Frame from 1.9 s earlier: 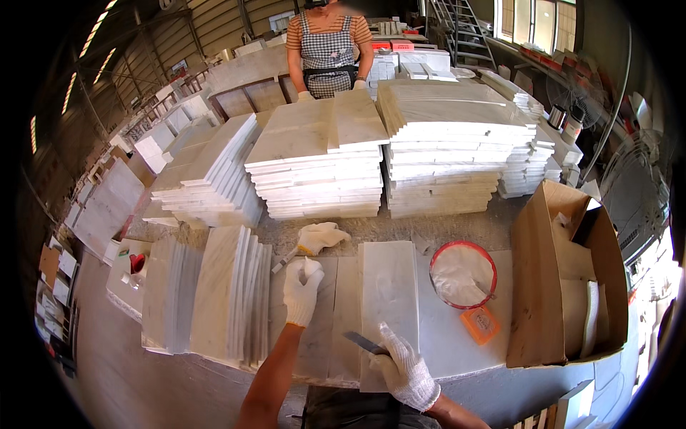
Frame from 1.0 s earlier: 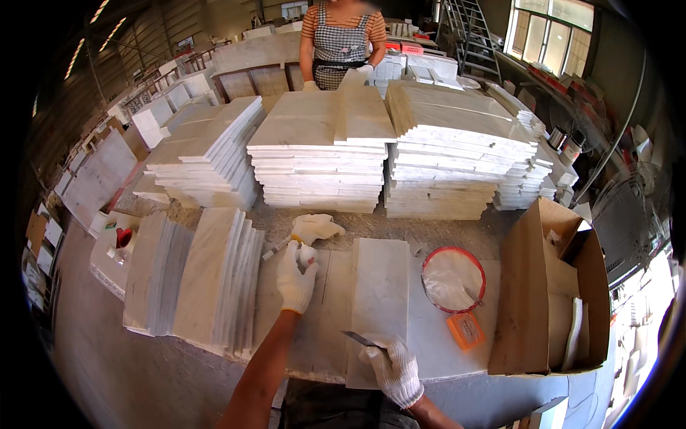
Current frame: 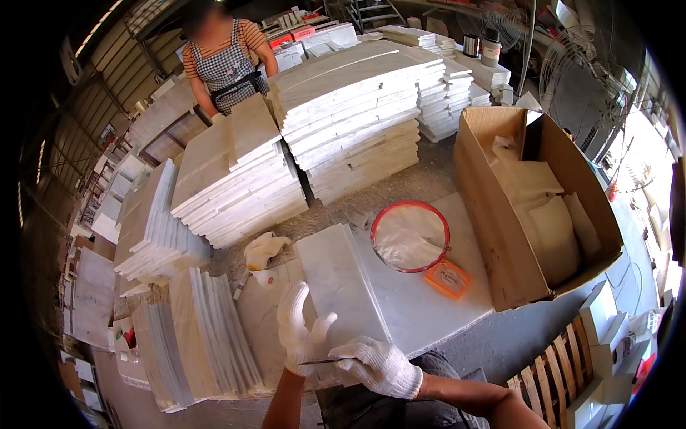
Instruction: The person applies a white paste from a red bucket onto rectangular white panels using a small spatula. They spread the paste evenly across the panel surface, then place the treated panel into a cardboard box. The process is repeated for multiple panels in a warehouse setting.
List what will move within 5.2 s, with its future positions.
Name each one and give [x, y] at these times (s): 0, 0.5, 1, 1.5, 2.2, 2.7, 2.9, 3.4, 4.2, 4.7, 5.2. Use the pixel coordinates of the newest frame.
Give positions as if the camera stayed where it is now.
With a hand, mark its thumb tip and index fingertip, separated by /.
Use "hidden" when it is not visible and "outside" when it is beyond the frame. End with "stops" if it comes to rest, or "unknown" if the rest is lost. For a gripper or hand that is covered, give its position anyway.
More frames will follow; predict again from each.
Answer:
flat metal spatula blade: [324, 361] [332, 363] hidden hidden hidden [338, 362] [345, 354] [344, 365] [396, 314] [359, 255] [325, 256]
left hand: [333, 318]/[302, 290] [320, 261]/[298, 224] [332, 260]/[308, 221] [332, 265]/[319, 228] [325, 286]/[304, 245] [333, 290]/[328, 254] [342, 264]/[327, 225] [365, 281]/[364, 251] [367, 293]/[357, 257] [395, 363]/[390, 333] [379, 367]/[368, 345]
right hand: [342, 363]/[332, 350] [346, 368]/[330, 352] [345, 368]/[330, 352] [342, 368]/[329, 352] [342, 367]/[329, 350] [350, 368]/[340, 353] [353, 362]/[347, 348] [352, 367]/[346, 354] [398, 326]/[389, 313] [379, 284]/[371, 271] [347, 265]/[338, 252]

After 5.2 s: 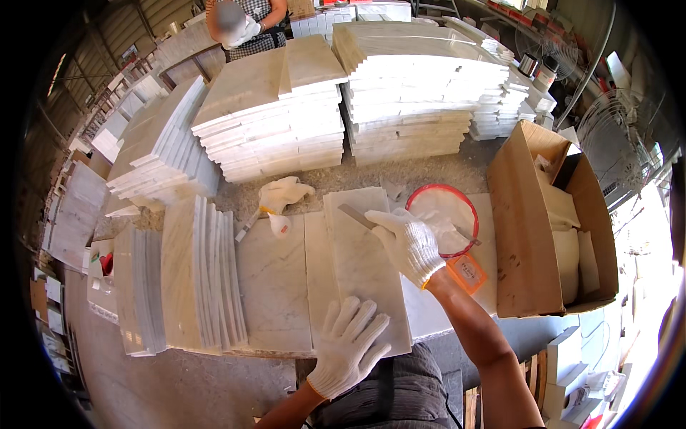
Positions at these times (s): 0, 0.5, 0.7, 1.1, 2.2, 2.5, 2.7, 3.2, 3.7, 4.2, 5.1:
flat metal spatula blade: [359, 217] [359, 216] [360, 218] [354, 219] [350, 228] [346, 226] [346, 230] [344, 227] [348, 216] [345, 230] [402, 297]
left hand: [387, 346]/[384, 321] [383, 340]/[384, 320] [383, 341]/[383, 321] [383, 340]/[383, 321] [382, 338]/[383, 322] [382, 338]/[385, 322] [381, 336]/[383, 321] [381, 336]/[383, 320] [381, 337]/[383, 320] [380, 337]/[382, 320] [336, 322]/[331, 304]
right hand: [381, 231]/[375, 215] [380, 230]/[369, 213] [379, 233]/[366, 217] [379, 232]/[364, 214] [377, 247]/[365, 231] [369, 241]/[359, 227] [370, 251]/[362, 241] [377, 232]/[350, 222] [377, 226]/[356, 216] [379, 230]/[357, 222] [421, 310]/[405, 288]

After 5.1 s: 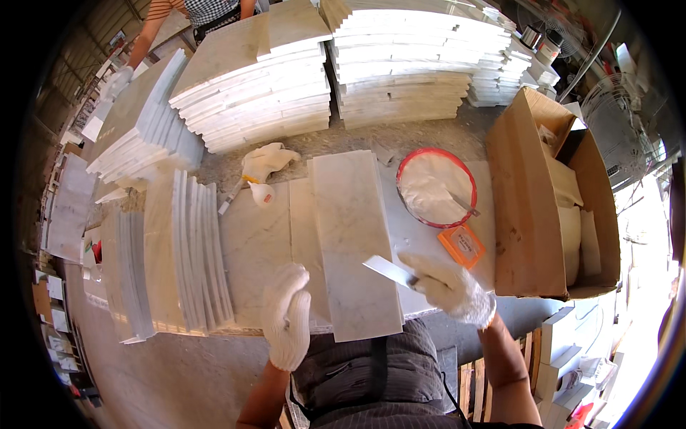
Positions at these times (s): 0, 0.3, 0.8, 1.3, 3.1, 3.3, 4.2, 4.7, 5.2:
flat metal spatula blade: [391, 271] [370, 315] [349, 316] [360, 314] [358, 308] [358, 310] [485, 285] [456, 282] [462, 283]
small gray sandpaper piece: [384, 154] [384, 154] [384, 154] hidden [319, 178] [323, 183] [320, 267] [304, 269] [291, 270]
left hand: [321, 299]/[315, 280] [356, 224]/[350, 196] [358, 246]/[350, 221] [391, 154]/[380, 146] [315, 197]/[317, 201] [319, 196]/[322, 200] [307, 275]/[315, 270] [289, 269]/[277, 258] [390, 324]/[401, 262]
right hand: [413, 286]/[395, 261] [389, 322]/[376, 303] [368, 320]/[353, 303] [366, 317]/[364, 301] [372, 312]/[368, 298] [372, 312]/[367, 298] [475, 305]/[468, 295] [450, 302]/[441, 293] [452, 300]/[444, 292]

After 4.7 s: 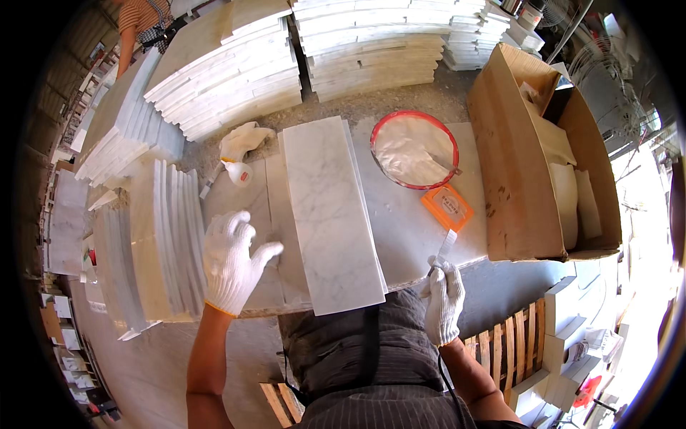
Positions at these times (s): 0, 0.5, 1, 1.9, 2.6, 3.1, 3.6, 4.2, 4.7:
flat metal spatula blade: [445, 249] [451, 249] [453, 244] [381, 271] [373, 273] [420, 234] [418, 239] [415, 247] [369, 296]
white marble panel: [330, 212] [330, 212] [330, 212] [330, 212] [319, 213] [304, 220] [296, 219] [326, 252] [319, 250]
small gray sandpaper piece: [284, 244] [272, 247] stops
left hand: [268, 245]/[254, 234] [373, 295]/[380, 228] [331, 354]/[330, 343] [313, 282]/[299, 262] [316, 251]/[308, 257] [296, 277]/[290, 283] [284, 308]/[274, 306] [307, 293]/[305, 302] [273, 267]/[265, 254]
right hand: [439, 270]/[430, 261] [441, 268]/[432, 261] [448, 259]/[434, 256] [394, 272]/[383, 265] [380, 276]/[373, 270] [414, 253]/[405, 252] [410, 255]/[402, 253] [409, 261]/[403, 256] [372, 288]/[367, 281]

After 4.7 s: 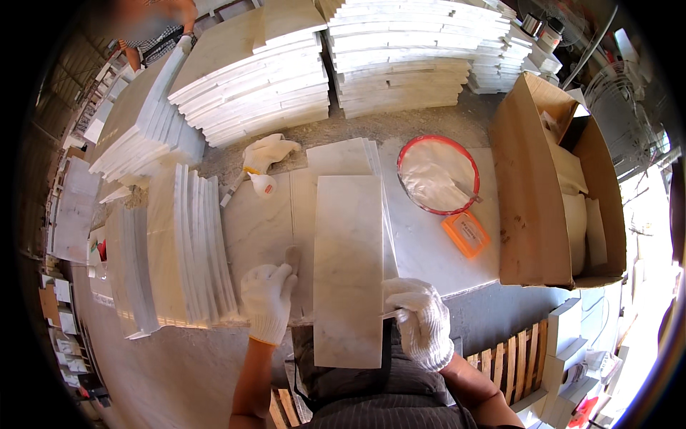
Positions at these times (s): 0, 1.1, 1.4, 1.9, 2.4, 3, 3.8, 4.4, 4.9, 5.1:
flat metal spatula blade: [392, 314] [334, 329] [333, 329] [363, 335] [428, 306] [433, 284] [398, 275] [448, 267] [472, 270] [472, 264]
white marble panel: [348, 269] [350, 269] [350, 270] [348, 270] [349, 270] [277, 256] [120, 273] [112, 265] stops
small gray sandpaper piece: [292, 258] [351, 214] [344, 214] [294, 263] [312, 265] stops
left hand: [294, 279]/[287, 266] [330, 227]/[338, 227] [325, 232]/[331, 233] [286, 271]/[295, 261] [329, 317]/[317, 305] [252, 342]/[259, 350] [110, 298]/[120, 303] [301, 319]/[291, 294] [376, 188]/[363, 143] [404, 286]/[407, 229]
right hand: [394, 307]/[392, 301] [365, 322]/[358, 316] [366, 322]/[360, 316] [380, 332]/[382, 323] [429, 299]/[424, 296] [427, 289]/[419, 286] [403, 275]/[392, 269] [435, 280]/[424, 278] [464, 294]/[466, 273] [461, 289]/[464, 267]

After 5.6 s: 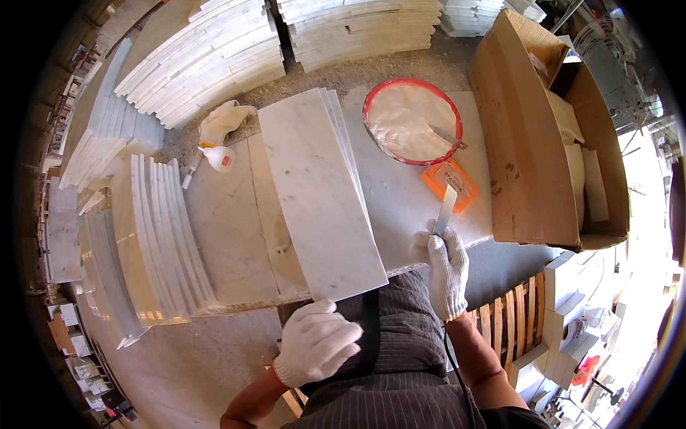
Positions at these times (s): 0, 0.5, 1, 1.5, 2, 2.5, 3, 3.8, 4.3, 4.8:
flat metal spatula blade: [445, 210] [440, 211] [441, 213] [443, 216] [418, 272] [395, 290] [449, 194] [410, 229] [452, 192] [430, 144]
white marble panel: [318, 195] [318, 195] [318, 195] [318, 195] [318, 195] [321, 201] [337, 238] [331, 222] [329, 214] [325, 223]
left hand: [360, 345]/[360, 331] [354, 315]/[351, 291] [358, 283]/[356, 238] [338, 146]/[318, 102] [311, 158]/[306, 128] [278, 124]/[276, 110] [238, 216]/[224, 202] [259, 227]/[243, 226] [272, 235]/[263, 245] [268, 240]/[263, 249]
right hand: [435, 238]/[428, 226] [432, 240]/[425, 227] [433, 241]/[426, 228] [434, 243]/[427, 233] [410, 285]/[401, 278] [399, 309]/[388, 299] [435, 224]/[423, 208] [405, 252]/[405, 239] [449, 212]/[445, 203] [448, 164]/[448, 148]

